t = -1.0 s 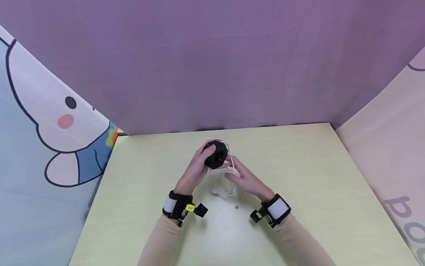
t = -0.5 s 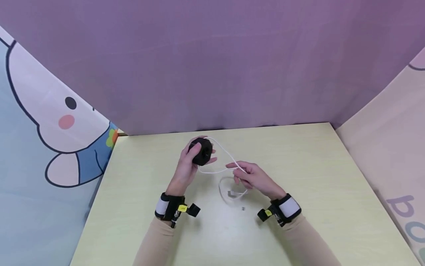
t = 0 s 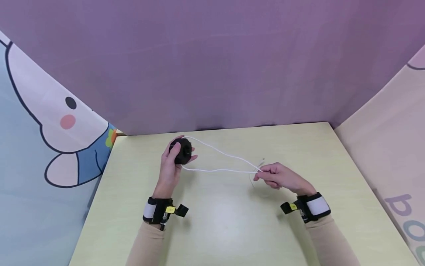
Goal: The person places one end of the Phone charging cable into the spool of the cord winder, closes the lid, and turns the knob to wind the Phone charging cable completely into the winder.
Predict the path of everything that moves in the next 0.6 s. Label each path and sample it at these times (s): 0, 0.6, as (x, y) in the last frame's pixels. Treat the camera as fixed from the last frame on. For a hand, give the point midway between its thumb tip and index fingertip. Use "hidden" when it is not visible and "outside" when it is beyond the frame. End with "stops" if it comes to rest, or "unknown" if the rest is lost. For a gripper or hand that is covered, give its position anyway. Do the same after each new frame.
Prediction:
right hand: (256, 179) (264, 174)

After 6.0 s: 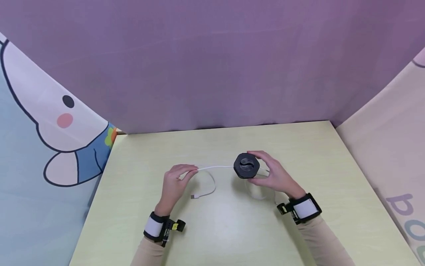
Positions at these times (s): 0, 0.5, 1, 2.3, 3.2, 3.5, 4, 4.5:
black hexagonal cord winder: (246, 166) (248, 165) (248, 165) (232, 175) (225, 163) (224, 162) (221, 160) (224, 160)
white phone charging cable: (224, 167) (225, 167) (226, 167) (245, 201) (252, 175) (247, 179) (249, 183) (250, 183)
left hand: (195, 170) (192, 171) (194, 174) (236, 174) (230, 161) (228, 159) (223, 156) (226, 156)
right hand: (247, 167) (249, 167) (248, 167) (233, 175) (226, 173) (218, 178) (215, 188) (210, 198)

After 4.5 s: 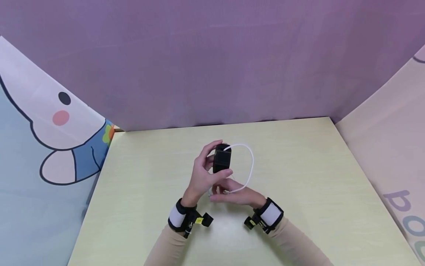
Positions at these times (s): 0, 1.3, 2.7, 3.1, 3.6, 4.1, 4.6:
black hexagonal cord winder: (222, 158) (196, 160) (170, 164) (168, 165) (170, 165) (164, 163) (166, 165)
white phone charging cable: (248, 181) (233, 178) (228, 176) (228, 175) (230, 172) (228, 179) (222, 183)
left hand: (224, 155) (198, 155) (170, 161) (168, 161) stops
right hand: (208, 196) (262, 183) (293, 174) (293, 174) (295, 170) stops

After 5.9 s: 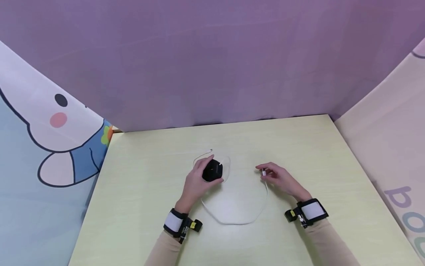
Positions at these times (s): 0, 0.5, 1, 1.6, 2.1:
black hexagonal cord winder: (212, 171) (222, 172) (227, 174) stops
white phone charging cable: (227, 223) (232, 218) stops
left hand: (217, 168) (226, 169) (230, 172) stops
right hand: (258, 174) (255, 166) (250, 164) (246, 165) (245, 166)

